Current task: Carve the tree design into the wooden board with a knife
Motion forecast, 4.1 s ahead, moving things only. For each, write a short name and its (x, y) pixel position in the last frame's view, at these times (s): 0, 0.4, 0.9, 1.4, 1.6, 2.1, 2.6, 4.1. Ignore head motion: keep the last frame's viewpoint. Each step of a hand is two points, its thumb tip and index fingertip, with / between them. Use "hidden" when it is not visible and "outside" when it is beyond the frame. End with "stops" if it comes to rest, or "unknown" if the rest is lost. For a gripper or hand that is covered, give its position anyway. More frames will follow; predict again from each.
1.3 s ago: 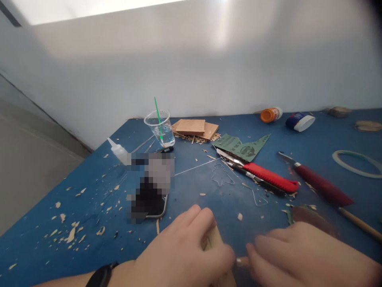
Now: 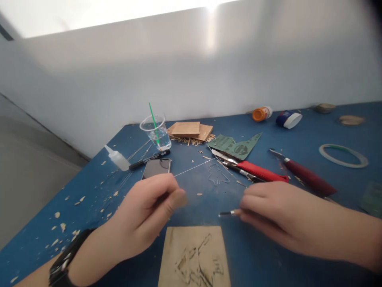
carved wooden board: (195, 261) (191, 258) (219, 209) (222, 210) stops
small wooden-handled carving knife: (240, 212) (324, 218) stops
thin metal wire: hidden hidden hidden hidden hidden hidden (206, 182) (199, 196)
left hand: (180, 192)/(172, 212) (180, 195)/(180, 205) (182, 193)/(170, 207) (184, 198)/(170, 210) (185, 199)/(168, 213) (184, 197)/(185, 200) (149, 194)/(142, 188) (146, 184)/(147, 176)
right hand: (245, 212)/(257, 226) outside/(193, 273) (215, 244)/(221, 214) (252, 174)/(256, 178) (247, 190)/(253, 184) (252, 162)/(256, 172) (242, 176)/(250, 189) unknown

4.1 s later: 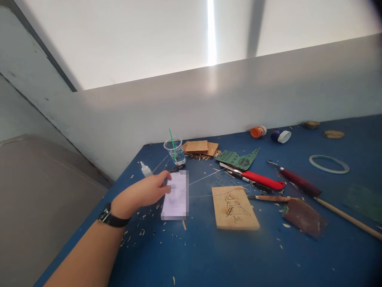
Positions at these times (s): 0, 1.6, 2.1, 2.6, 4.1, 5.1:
thin metal wire: (216, 196) (216, 196) (228, 227) (222, 223) (222, 219) (220, 211)
left hand: (171, 190)/(170, 184) (187, 204)/(172, 194) (173, 213)/(168, 197) (169, 194)/(167, 190) (196, 200)/(191, 196) unknown

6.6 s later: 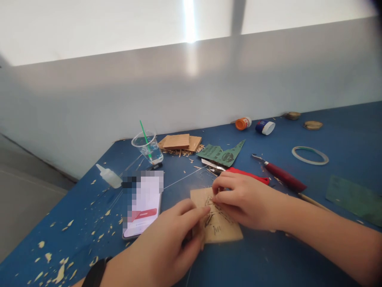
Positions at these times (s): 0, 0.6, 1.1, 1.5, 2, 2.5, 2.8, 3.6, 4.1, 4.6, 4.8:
carved wooden board: (215, 216) (215, 216) (214, 215) (213, 216) (214, 216) (214, 253) (215, 252) (216, 254) (216, 251) stops
thin metal wire: (195, 249) (190, 247) (187, 246) (184, 244) (226, 152) (253, 196) (249, 195) (267, 205) (253, 197) (256, 195) (258, 194)
left hand: (198, 232)/(210, 230) (197, 227)/(202, 231) (198, 224)/(209, 228) (209, 218)/(205, 217) (205, 240)/(214, 210) (193, 248)/(201, 249) (200, 234)/(204, 236) (200, 248)/(214, 245) (202, 245)/(210, 249) stops
right hand: (220, 203)/(225, 213) (216, 201)/(218, 209) (216, 210)/(210, 206) (215, 212)/(212, 216) (218, 185)/(218, 192) (215, 237)/(215, 235) (217, 231)/(215, 239) (227, 238)/(225, 240) (222, 232)/(227, 231) (215, 242)/(221, 241) (220, 245)/(229, 244)

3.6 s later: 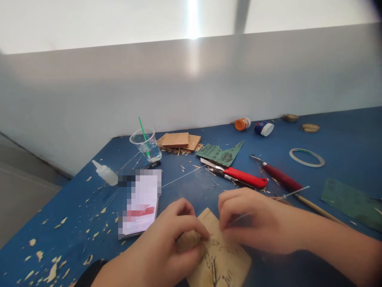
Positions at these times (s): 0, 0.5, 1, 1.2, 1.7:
thin metal wire: (266, 206) (252, 198) (255, 196) (256, 195) (249, 177)
left hand: (198, 247)/(212, 245) (200, 245)/(208, 249) (201, 243)/(209, 247) (200, 244)/(209, 247) (205, 221)/(205, 222)
right hand: (225, 238)/(223, 240) (220, 232)/(225, 231) (213, 242)/(219, 241) (217, 245)/(227, 244) (217, 218)/(219, 227)

